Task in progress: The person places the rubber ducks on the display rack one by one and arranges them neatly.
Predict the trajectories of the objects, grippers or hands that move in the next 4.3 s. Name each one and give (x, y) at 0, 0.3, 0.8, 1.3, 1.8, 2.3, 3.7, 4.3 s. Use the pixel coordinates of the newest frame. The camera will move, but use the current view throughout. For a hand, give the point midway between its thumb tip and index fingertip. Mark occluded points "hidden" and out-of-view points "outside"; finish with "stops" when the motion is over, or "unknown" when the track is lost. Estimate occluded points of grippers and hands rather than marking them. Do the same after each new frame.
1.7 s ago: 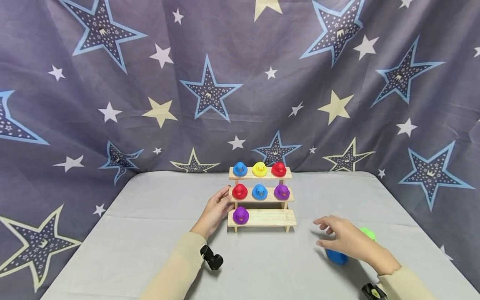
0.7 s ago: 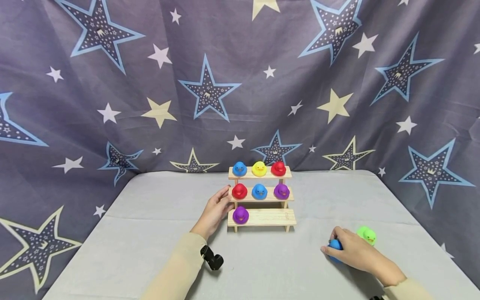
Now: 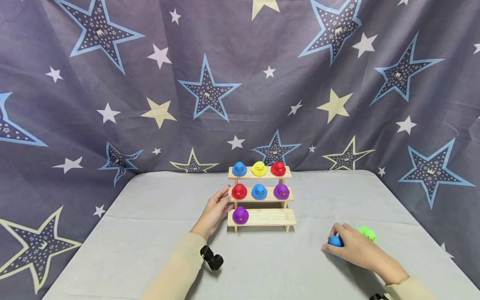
blue rubber duck: (335, 242) (336, 239) (324, 234) (302, 228) (286, 223) (270, 219) (261, 216) (261, 216)
right hand: (321, 242) (321, 239) (310, 235) (290, 228) (275, 224) (262, 220) (255, 216) (258, 216)

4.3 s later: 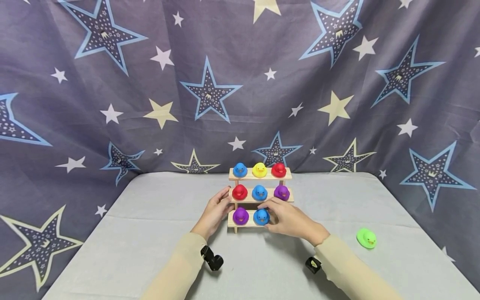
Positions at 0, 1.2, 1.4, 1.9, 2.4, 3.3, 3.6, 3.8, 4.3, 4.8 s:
green rubber duck: (367, 238) (367, 238) (367, 238) (367, 238) (366, 237) (366, 237) (364, 236) (360, 233) (342, 227) (321, 223)
right hand: (258, 217) (302, 220) (315, 221) (342, 229) (352, 236) (352, 236) (349, 235) (346, 233) (330, 226) (310, 223)

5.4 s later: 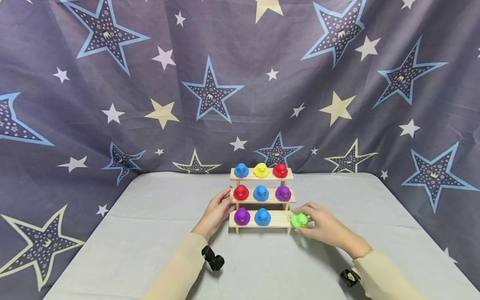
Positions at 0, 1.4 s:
green rubber duck: (299, 220) (287, 217)
right hand: (289, 219) (277, 216)

